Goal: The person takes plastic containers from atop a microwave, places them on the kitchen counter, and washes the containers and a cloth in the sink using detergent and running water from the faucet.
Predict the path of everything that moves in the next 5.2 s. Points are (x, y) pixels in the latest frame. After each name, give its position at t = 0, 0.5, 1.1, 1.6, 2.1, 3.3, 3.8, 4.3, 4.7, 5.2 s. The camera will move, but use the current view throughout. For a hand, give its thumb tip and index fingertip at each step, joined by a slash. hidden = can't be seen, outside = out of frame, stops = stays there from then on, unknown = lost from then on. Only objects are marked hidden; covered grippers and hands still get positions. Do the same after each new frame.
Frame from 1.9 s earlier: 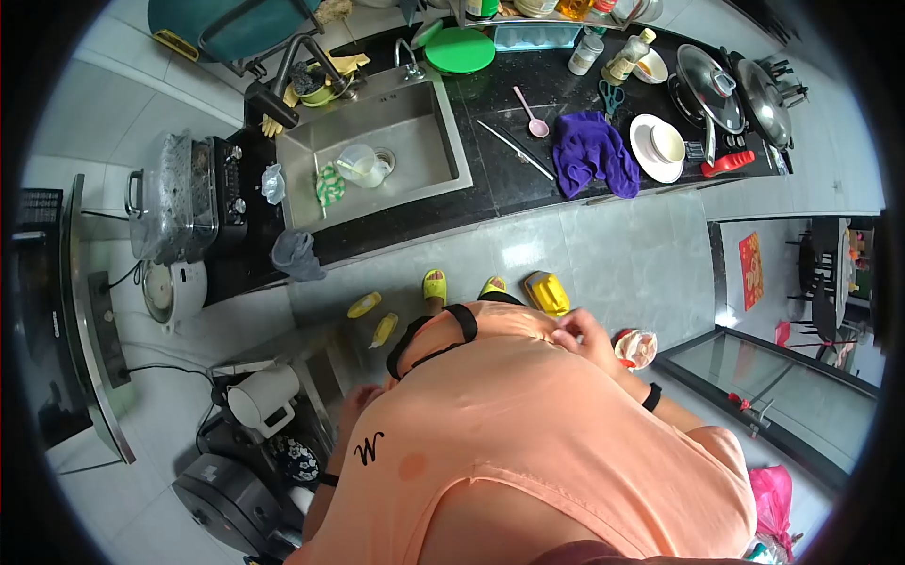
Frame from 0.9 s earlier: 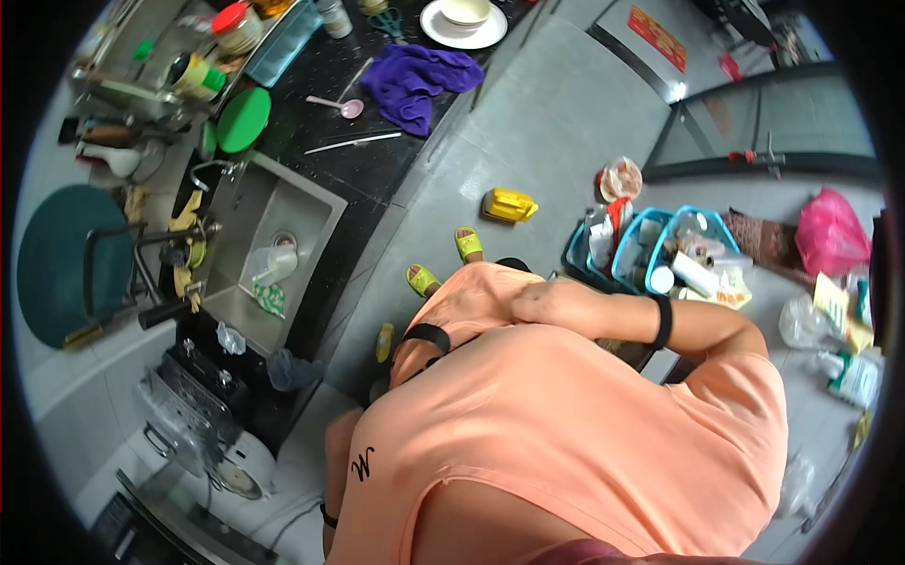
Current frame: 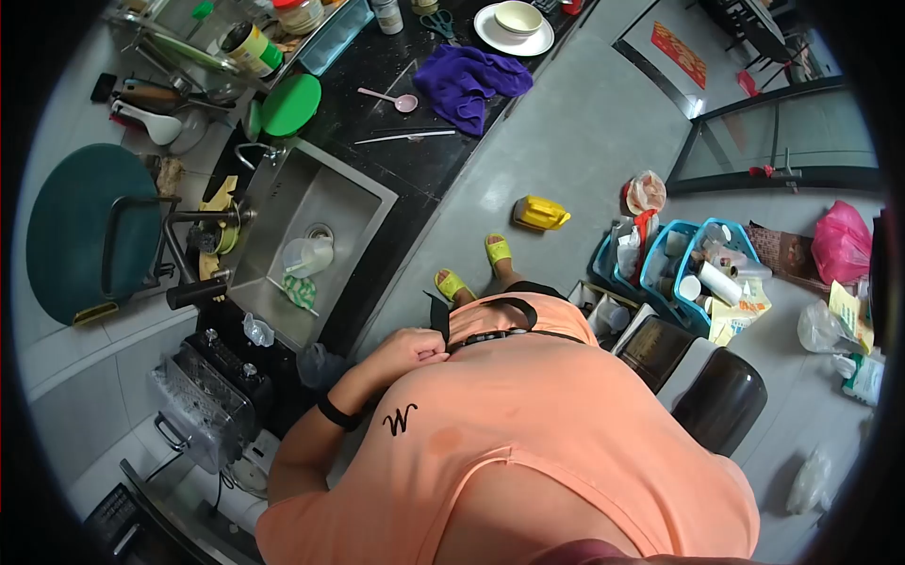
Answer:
long white straw: (404, 136) (404, 136) (404, 136) (404, 136) (407, 137) (451, 128) (400, 143) stops

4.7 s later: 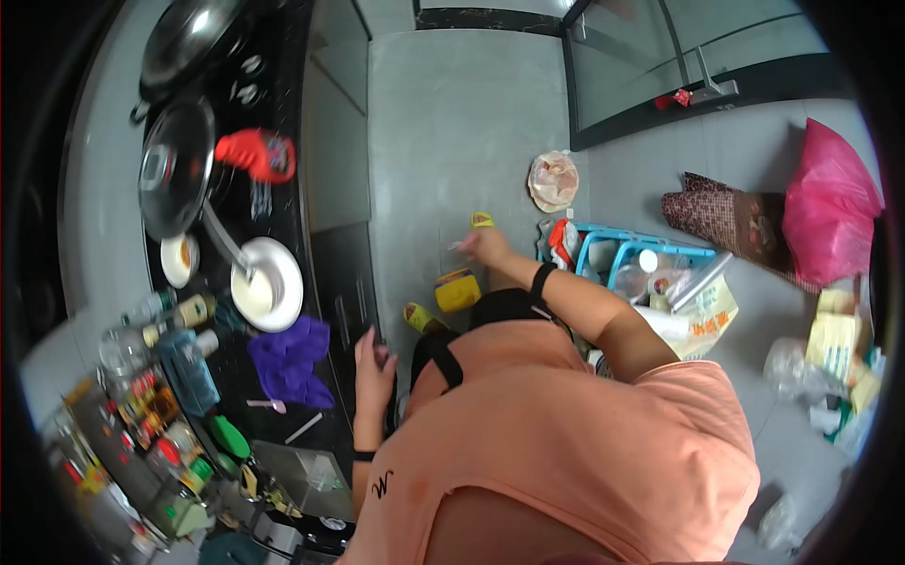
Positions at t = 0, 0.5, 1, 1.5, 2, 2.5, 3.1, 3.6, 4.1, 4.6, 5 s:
left hand: (393, 358)/(373, 330) (402, 428)/(394, 421) (386, 419)/(374, 407) (424, 404)/(416, 398) (437, 376)/(428, 367) (468, 432)/(461, 429) (469, 483)/(466, 479) (447, 484)/(447, 480) (453, 473)/(453, 468) (426, 490)/(418, 486) outside
right hand: (467, 246)/(466, 247) (566, 189)/(570, 191) (565, 182)/(567, 183) (565, 177)/(568, 180) (540, 181)/(544, 184) (538, 209)/(538, 209) (459, 316)/(463, 314) (504, 336)/(504, 334) (488, 326)/(486, 321) (386, 327)/(388, 322) (355, 493)/(354, 492)

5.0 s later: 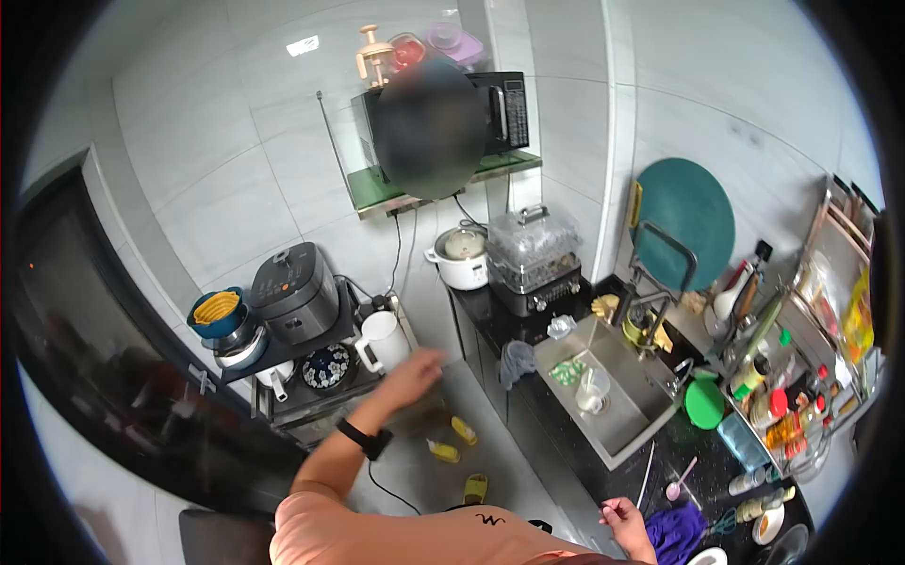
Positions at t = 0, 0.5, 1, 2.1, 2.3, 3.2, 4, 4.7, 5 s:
beige plastic hand press: (373, 59) (373, 59) (371, 55) (619, 383) (618, 386) (703, 538) (731, 479) (740, 485) (738, 488)
left hand: (435, 370)/(444, 353) (357, 77)/(348, 73) (358, 51)/(349, 63) (592, 355)/(596, 347) (586, 327)/(598, 313) (571, 271)/(579, 260) (607, 329)/(617, 317) (592, 314)/(598, 303) (514, 200)/(513, 191)
right hand: (605, 508)/(605, 506) (557, 473)/(556, 473) (578, 476)/(576, 476) (599, 400)/(646, 363) (596, 398)/(645, 369) (691, 530)/(721, 541) (720, 485)/(749, 477) (726, 490)/(750, 481) (720, 502)/(729, 501)

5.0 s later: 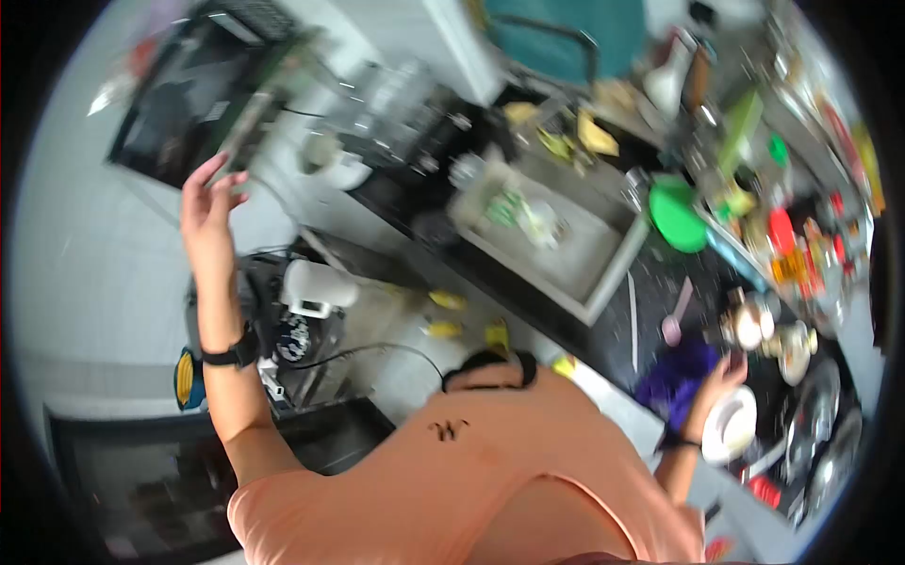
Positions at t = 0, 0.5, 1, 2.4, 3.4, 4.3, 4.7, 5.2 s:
stack of plastic containers on a clear tray: (147, 41) (147, 41) (148, 36) outside (532, 283) (534, 312) (555, 310) (624, 320)
purple cloth: (676, 381) (676, 381) (676, 381) (676, 381) (676, 381) (692, 391) (695, 388) (707, 401)
pink plastic spoon: (676, 316) (676, 316) (676, 316) (676, 316) (676, 316) (676, 316) (685, 304) (714, 349)
left hand: (222, 171)/(223, 152) (114, 64)/(119, 59) (149, 34)/(153, 30) (125, 52)/(144, 32) (477, 319)/(478, 295) (495, 331)/(503, 317) (516, 325)/(524, 318) (580, 318)/(586, 302)
right hand: (728, 349)/(740, 347) (615, 289)/(625, 278) (623, 293)/(630, 289) (643, 341)/(644, 335) (610, 351)/(587, 325) (670, 347)/(678, 342) (677, 323)/(687, 318) (711, 365)/(713, 361)

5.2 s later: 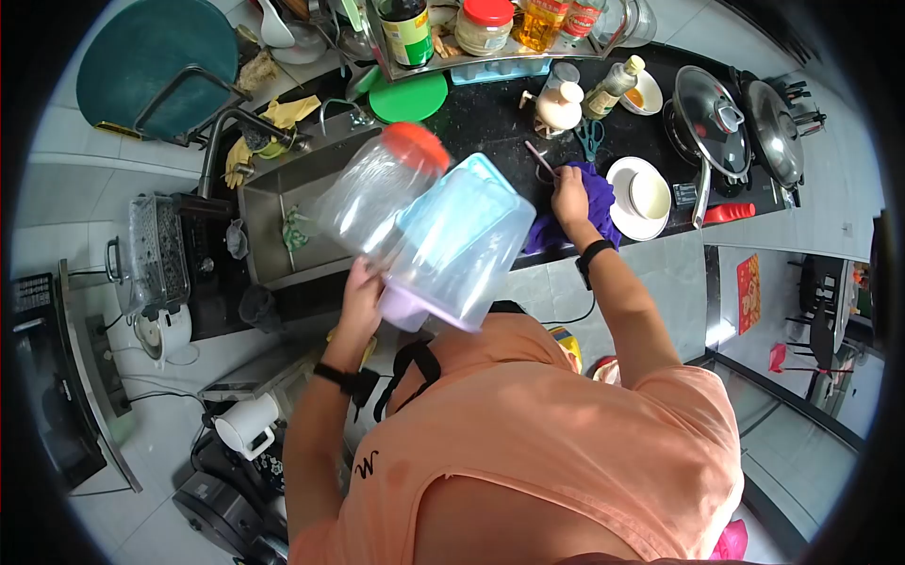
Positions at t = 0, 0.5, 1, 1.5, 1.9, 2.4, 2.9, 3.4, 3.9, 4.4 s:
stack of plastic containers on a clear tray: (428, 226) (441, 216) (418, 233) (423, 243) (409, 246) (402, 254) (405, 254) (410, 250) (413, 248) (421, 246)
pink plastic spoon: (542, 161) (563, 157) stops
small curved scrap: hidden hidden hidden (542, 176) (542, 176) (542, 176) (542, 176) (542, 176) (541, 180) (541, 198)
left hand: (385, 266)/(380, 248) (393, 255)/(391, 233) (375, 267)/(377, 251) (383, 272)/(386, 254) (375, 281)/(378, 265) (369, 286)/(375, 274) (369, 289)/(372, 275) (372, 286)/(376, 271) (374, 283)/(379, 271) (381, 276)/(385, 267)
right hand: (559, 174)/(558, 170) (554, 180)/(556, 171) (499, 206)/(505, 199) (542, 201)/(549, 192) (542, 198)/(544, 191) (513, 226)/(520, 222) (554, 214)/(569, 205) (540, 194)/(548, 192) (537, 197)/(543, 197) (539, 207)/(542, 209)

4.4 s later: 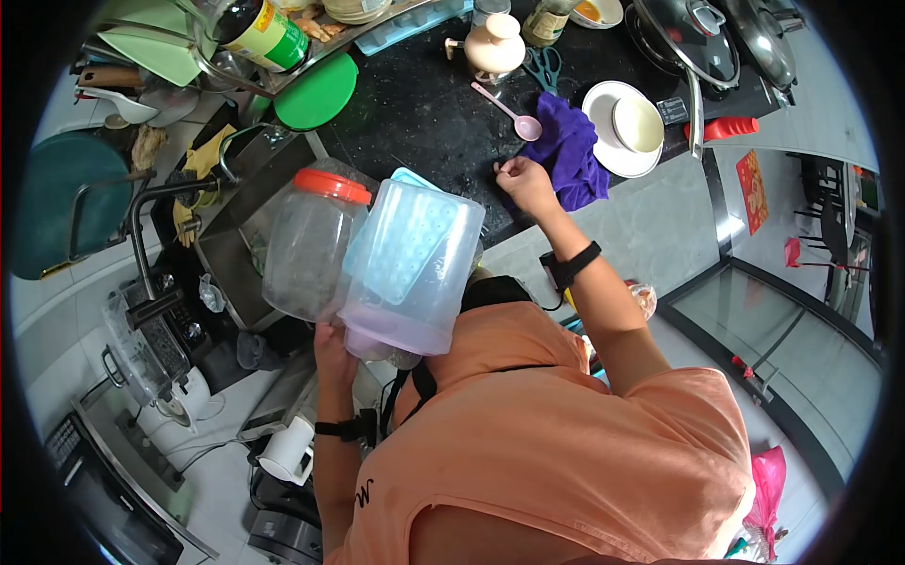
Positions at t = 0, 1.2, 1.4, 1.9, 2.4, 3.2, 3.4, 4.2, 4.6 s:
stack of plastic containers on a clear tray: (378, 260) (460, 156) (453, 155) (405, 150) (427, 153) (455, 158) (454, 157) (453, 155) (464, 151)
left hand: (345, 308)/(346, 294) (409, 200)/(416, 182) (408, 202)/(419, 190) (394, 194)/(405, 191) (383, 194)/(395, 186) (392, 207)/(390, 183) (393, 228)/(393, 206) (411, 244)/(424, 231) (392, 250)/(401, 233)
right hand: (501, 170)/(506, 172) (657, 340)/(655, 348) (678, 352)/(676, 359) (693, 344)/(693, 348) (664, 298)/(657, 299) (502, 214)/(493, 209) (500, 214)/(493, 208) (498, 214)/(498, 205) (509, 208)/(506, 200)

